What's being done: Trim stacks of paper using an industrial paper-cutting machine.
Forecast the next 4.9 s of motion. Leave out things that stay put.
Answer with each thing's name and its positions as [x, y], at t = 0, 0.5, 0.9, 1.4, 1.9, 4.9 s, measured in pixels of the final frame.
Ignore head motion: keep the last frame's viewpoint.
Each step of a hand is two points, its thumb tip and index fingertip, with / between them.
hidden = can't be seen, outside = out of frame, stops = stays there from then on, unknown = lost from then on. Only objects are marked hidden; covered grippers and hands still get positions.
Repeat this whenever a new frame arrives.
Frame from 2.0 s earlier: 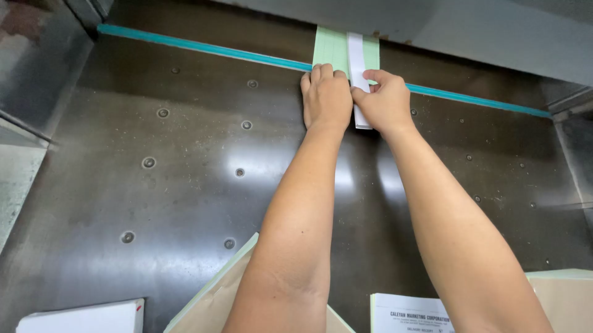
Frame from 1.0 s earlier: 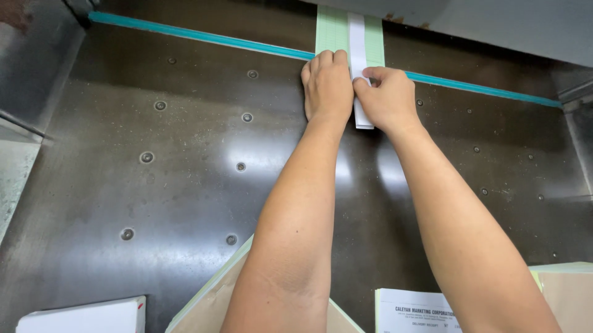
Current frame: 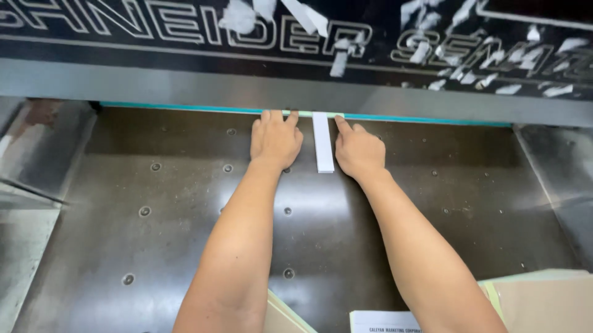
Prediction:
green printed form sheet: [310, 114] [306, 100] [303, 92] [305, 95] [306, 97] [306, 100]

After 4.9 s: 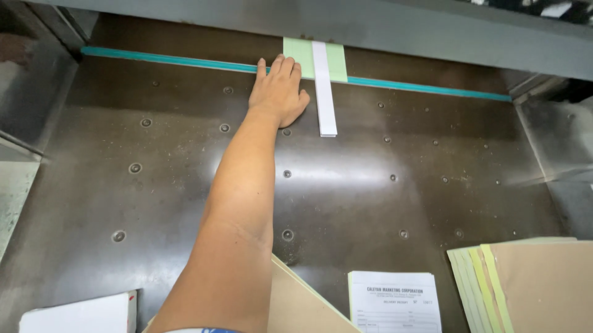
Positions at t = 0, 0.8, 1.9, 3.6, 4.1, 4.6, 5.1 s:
left hand: [304, 91]/[297, 62] [303, 89]/[296, 62] [303, 90]/[293, 61] [289, 80]/[291, 57] stops

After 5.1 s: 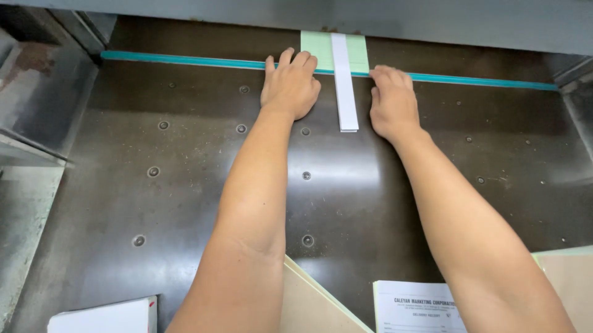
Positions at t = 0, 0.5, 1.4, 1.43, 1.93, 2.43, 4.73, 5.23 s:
green printed form sheet: [330, 51] [326, 51] [329, 53] [331, 54] [330, 60] [328, 64] [346, 43] [346, 43]
long white paper strip: [345, 82] [345, 82] [345, 82] [345, 82] [345, 82] [345, 82] [321, 75] [314, 89]
left hand: [311, 81]/[313, 63] [308, 79]/[310, 61] [294, 77]/[287, 47] [293, 77]/[286, 46] [292, 87]/[302, 63] [291, 85]/[295, 51] [326, 70]/[308, 71] [318, 86]/[296, 95]
right hand: [378, 91]/[372, 75] [361, 83]/[359, 67] [362, 83]/[363, 63] [362, 84]/[363, 63] [361, 87]/[362, 67] [377, 84]/[382, 68] unknown

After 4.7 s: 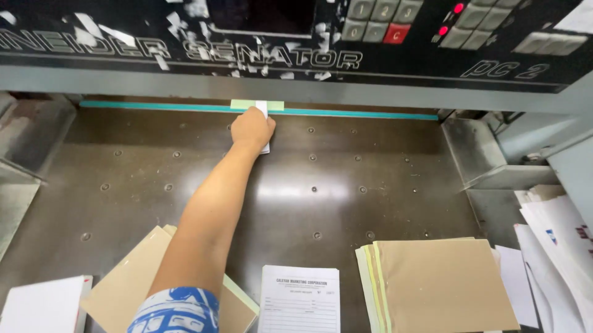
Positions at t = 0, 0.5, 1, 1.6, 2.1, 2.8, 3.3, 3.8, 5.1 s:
green printed form sheet: [250, 105] [250, 105] [250, 105] [250, 105] [260, 111] outside outside outside outside
long white paper strip: [263, 124] [249, 138] [407, 318] outside [537, 299] stops
white delivery receipt pad: [299, 305] [299, 305] [299, 305] [299, 305] [299, 305] [299, 305] [299, 305] [299, 305] outside
left hand: [269, 119]/[255, 120] [253, 135]/[238, 142] outside [305, 260]/[294, 234] [285, 121]/[266, 99] outside outside outside outside/[332, 319]

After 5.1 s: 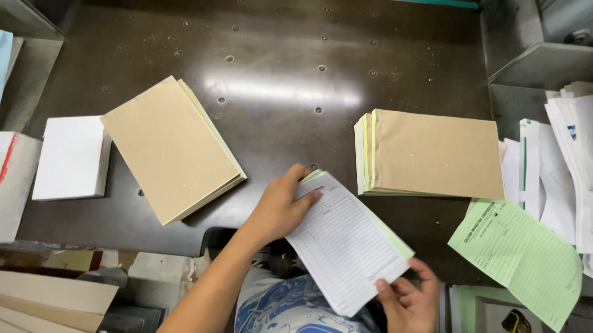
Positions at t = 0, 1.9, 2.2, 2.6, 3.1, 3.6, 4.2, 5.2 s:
white delivery receipt pad: [345, 242] [289, 222] [226, 226] outside outside outside outside outside
left hand: [319, 194]/[311, 180] [250, 240]/[249, 220] [47, 285]/[66, 249] unknown

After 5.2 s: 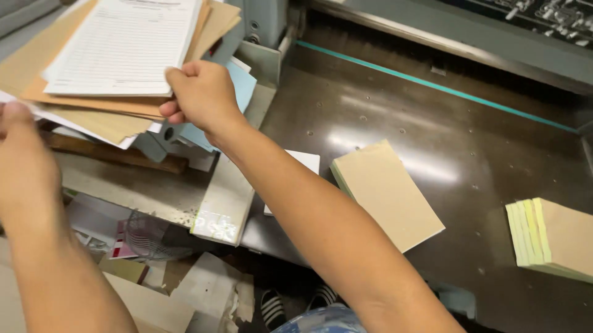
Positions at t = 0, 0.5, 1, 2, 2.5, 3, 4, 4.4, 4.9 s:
white delivery receipt pad: [125, 42] [136, 69] [136, 69] [136, 69] [136, 69] hidden hidden hidden hidden
white paper block with red stripe: [225, 199] [240, 179] [187, 273] [112, 161] [90, 167] stops
small white paper stack: [301, 166] [290, 184] [282, 213] [117, 197] [116, 188] hidden hidden [366, 218] [366, 218]
brown-covered pad stack with green edges: [389, 196] [389, 196] [389, 196] [389, 196] [389, 196] [389, 196] [401, 198] [404, 198] [398, 198]
brown-covered pad stack with yellow edges: [558, 239] [558, 239] [558, 239] [558, 239] [558, 239] [558, 239] outside outside outside
left hand: [31, 118]/[28, 116] [254, 213]/[217, 168] [194, 290]/[147, 264] [115, 181]/[89, 176] [116, 194]/[110, 196] unknown
right hand: [167, 72]/[169, 84] [280, 202]/[294, 155] [282, 230]/[288, 170] [164, 231]/[151, 176] [164, 252]/[156, 208] [440, 287]/[439, 273] [572, 271]/[569, 238] [563, 265]/[562, 234] [510, 292]/[505, 258]

